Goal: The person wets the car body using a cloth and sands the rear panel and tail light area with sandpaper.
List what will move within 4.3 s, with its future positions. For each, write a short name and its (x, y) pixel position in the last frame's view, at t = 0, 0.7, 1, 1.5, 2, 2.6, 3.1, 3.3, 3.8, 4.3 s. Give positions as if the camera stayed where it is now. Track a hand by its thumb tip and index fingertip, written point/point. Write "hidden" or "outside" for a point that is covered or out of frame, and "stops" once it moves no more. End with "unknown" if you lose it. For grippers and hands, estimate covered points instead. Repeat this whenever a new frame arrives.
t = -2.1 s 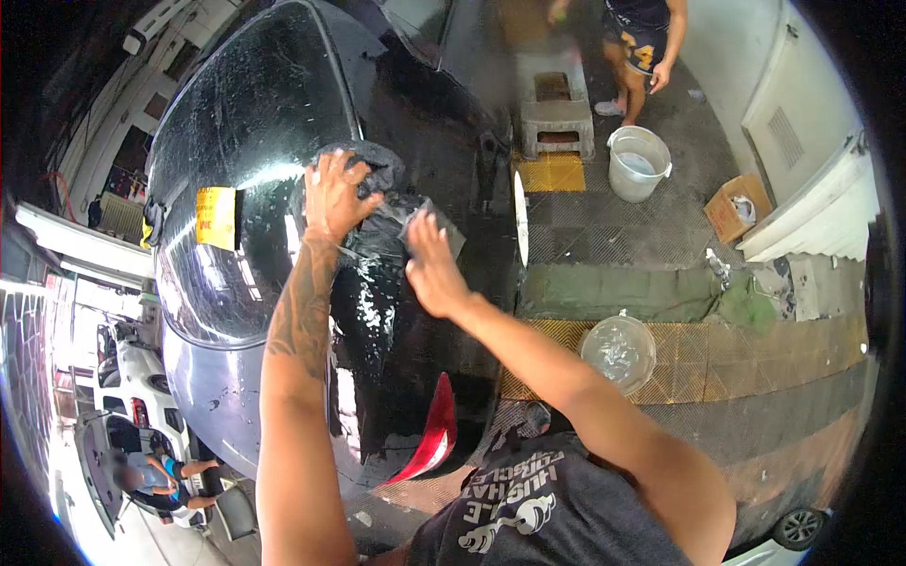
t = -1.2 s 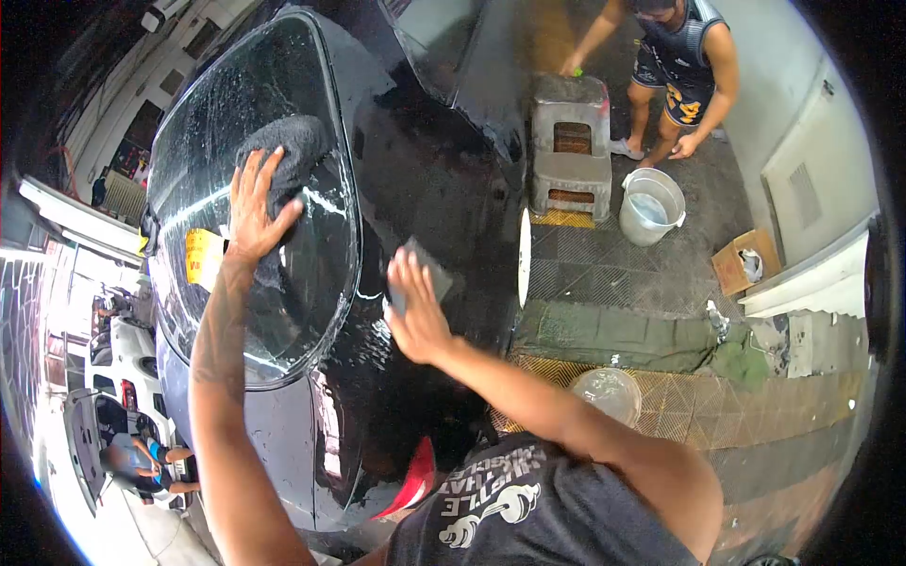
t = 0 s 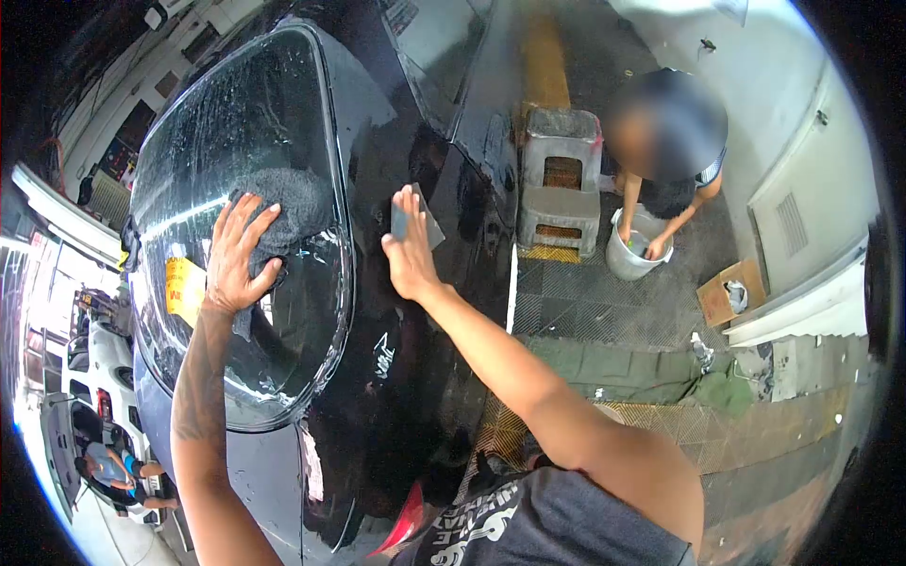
gray sandpaper piece: (415, 219) (440, 241) (450, 229) (441, 263) (436, 328) (483, 223) (477, 201) (457, 163) (448, 181) (437, 185)
right hand: (386, 238)/(402, 195) (411, 246)/(429, 212) (428, 234)/(446, 205) (419, 271)/(433, 232) (419, 360)/(416, 310) (469, 221)/(479, 203) (467, 214)/(469, 182) (450, 180)/(450, 146) (428, 194)/(439, 156) (414, 192)/(431, 159)

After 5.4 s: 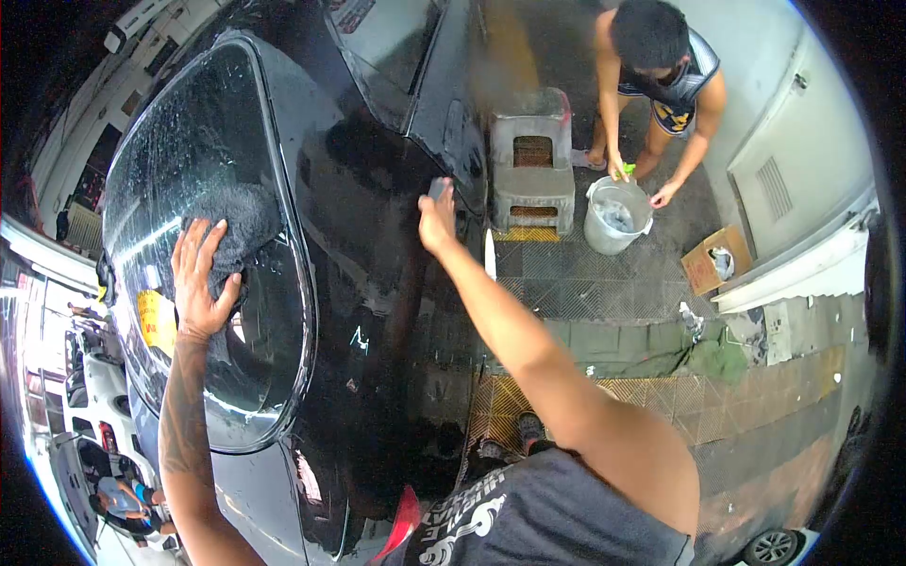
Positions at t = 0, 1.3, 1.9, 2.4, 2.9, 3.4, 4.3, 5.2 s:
dark gray cloth: (238, 224) (235, 225) (336, 296) (264, 352) (225, 365) stops
gray sandpaper piece: (439, 191) (422, 290) (428, 275) (409, 320) (393, 421) (394, 394) (402, 333) (388, 388)
left hand: (233, 275)/(219, 223) (237, 273)/(220, 221) (349, 325)/(334, 295) (263, 383)/(252, 359) (234, 395)/(210, 366) stops
right hand: (424, 197)/(445, 178) (396, 299)/(408, 256) (411, 283)/(429, 248) (386, 339)/(402, 295) (375, 440)/(381, 399) (376, 412)/(391, 371) (379, 354)/(389, 311) (371, 414)/(366, 371)

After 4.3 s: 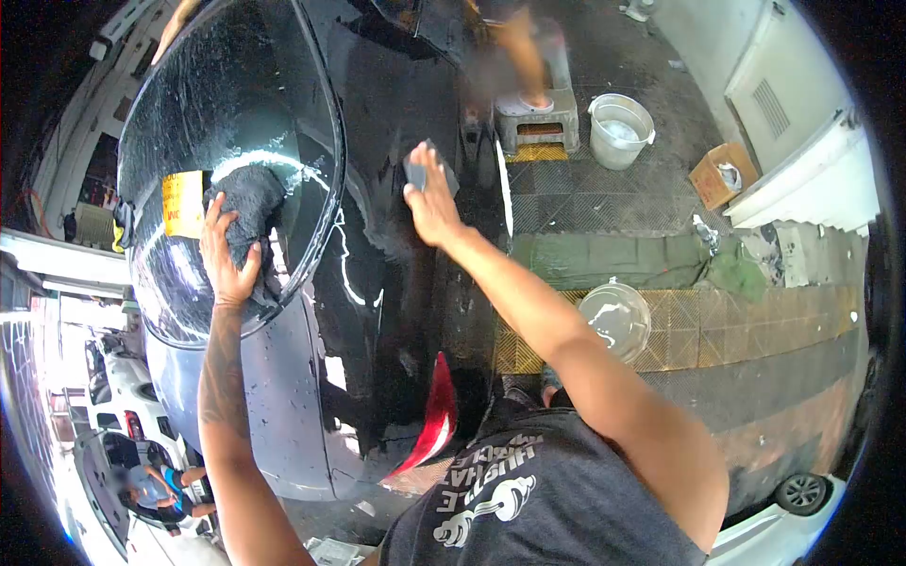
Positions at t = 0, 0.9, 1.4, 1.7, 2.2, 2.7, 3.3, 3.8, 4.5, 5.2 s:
dark gray cloth: (249, 207) (248, 208) (248, 211) (246, 211) (247, 211) (248, 211) (249, 212) (335, 273) (267, 369) (266, 370)
gray sandpaper piece: (426, 173) (416, 224) (439, 160) (434, 219) (442, 154) (429, 203) (434, 180) (432, 227) (411, 322) (391, 379)
left hand: (253, 242)/(234, 214) (254, 241)/(232, 211) (252, 243)/(232, 212) (252, 246)/(234, 214) (253, 243)/(234, 213) (253, 241)/(233, 210) (252, 244)/(233, 213) (356, 289)/(331, 274) (272, 377)/(251, 374) (270, 378)/(249, 373)
right hand: (404, 193)/(412, 155) (398, 256)/(392, 207) (427, 177)/(425, 139) (425, 240)/(421, 196) (428, 171)/(445, 137) (413, 216)/(421, 173) (420, 192)/(432, 156) (413, 250)/(422, 208) (393, 335)/(405, 290) (377, 395)/(372, 354)

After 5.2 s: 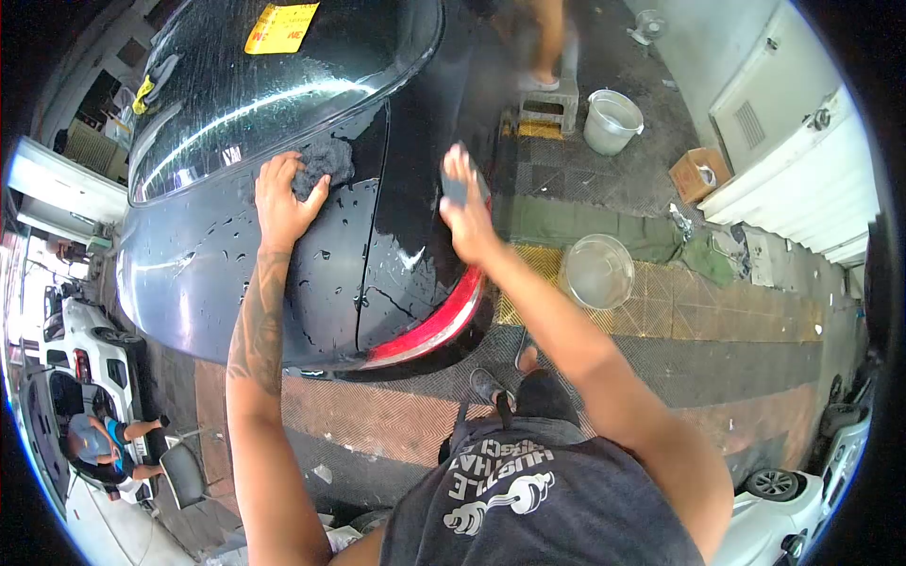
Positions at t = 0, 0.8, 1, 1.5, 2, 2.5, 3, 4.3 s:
dark gray cloth: (323, 166) (321, 166) (320, 169) (321, 169) (320, 168) (322, 167) (323, 163) (297, 231)
gray sandpaper piece: (462, 184) (461, 151) (446, 253) (476, 158) (465, 202) (474, 195) (465, 148) (406, 245)
left hand: (322, 176)/(300, 167) (324, 180)/(303, 172) (323, 178)/(301, 168) (324, 180)/(302, 170) (321, 178)/(301, 172) (318, 179)/(299, 171) (317, 179)/(312, 139) (322, 236)/(295, 217)
right hand: (442, 203)/(450, 156) (440, 167)/(451, 128) (429, 274)/(433, 221) (455, 167)/(477, 135) (440, 223)/(466, 179) (455, 208)/(478, 169) (438, 159)/(456, 122) (392, 291)/(381, 234)

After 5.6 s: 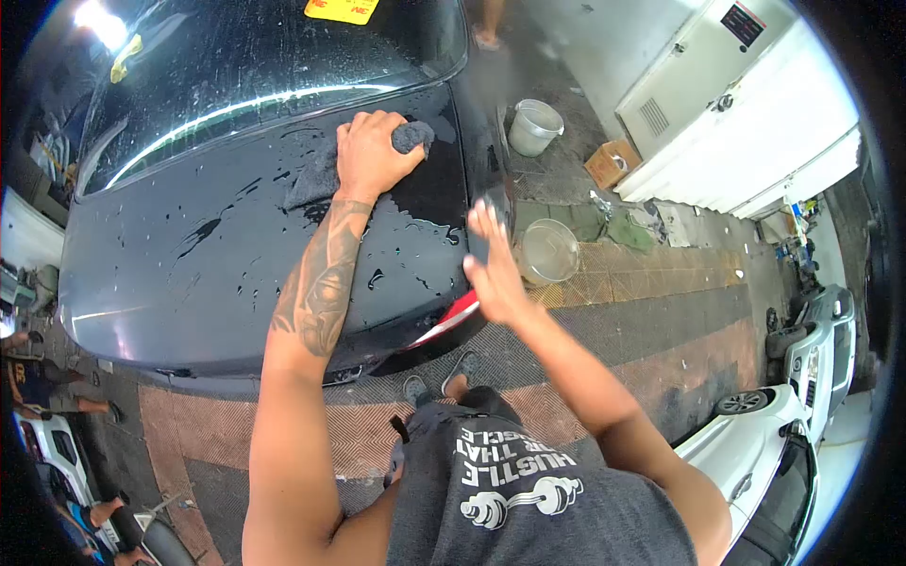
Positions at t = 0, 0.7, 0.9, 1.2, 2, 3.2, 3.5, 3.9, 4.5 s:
dark gray cloth: (396, 140) (400, 138) (400, 140) (401, 137) (409, 142) (429, 145) (466, 180) (454, 164) (481, 213)
gray sandpaper piece: (481, 241) (482, 277) (486, 206) (482, 201) (482, 173) (496, 259) (494, 249) (494, 269) (516, 209)
left hand: (417, 146)/(403, 127) (419, 145)/(404, 126) (419, 147)/(404, 127) (421, 145)/(407, 123) (431, 157)/(416, 134) (446, 154)/(435, 135) (480, 200)/(476, 180) (469, 181)/(464, 159) (489, 234)/(493, 209)
right hand: (468, 261)/(478, 211) (466, 306)/(478, 251) (472, 221)/(487, 183) (468, 219)/(479, 178) (469, 194)/(482, 161) (480, 264)/(500, 226) (477, 262)/(504, 224) (478, 265)/(504, 229) (501, 221)/(507, 194)

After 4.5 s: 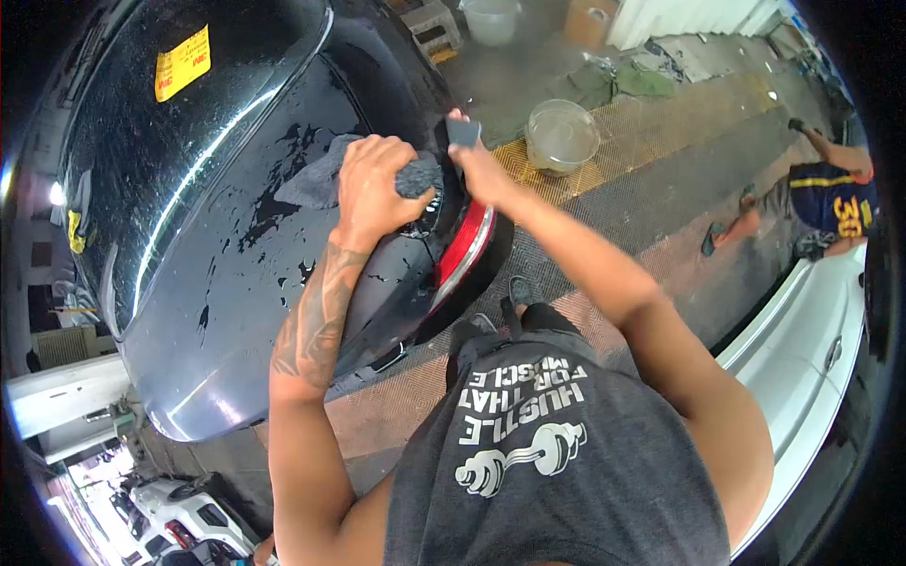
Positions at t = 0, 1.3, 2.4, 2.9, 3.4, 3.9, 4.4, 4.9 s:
dark gray cloth: (402, 177) (341, 164) (389, 171) (352, 144) (349, 143) (352, 143) (386, 186) (294, 157)
gray sandpaper piece: (463, 133) (439, 276) (463, 226) (451, 271) (453, 259) (451, 269) (455, 248) (456, 152)
left hand: (425, 191)/(412, 166) (360, 171)/(348, 155) (412, 180)/(396, 164) (370, 148)/(350, 132) (366, 145)/(347, 132) (368, 146)/(351, 133) (391, 195)/(409, 161) (308, 159)/(298, 141)
right hand: (451, 155)/(446, 123) (412, 289)/(445, 241) (447, 236)/(471, 193) (433, 283)/(457, 234) (435, 267)/(465, 225) (434, 284)/(457, 235) (445, 253)/(462, 205) (442, 183)/(450, 135)

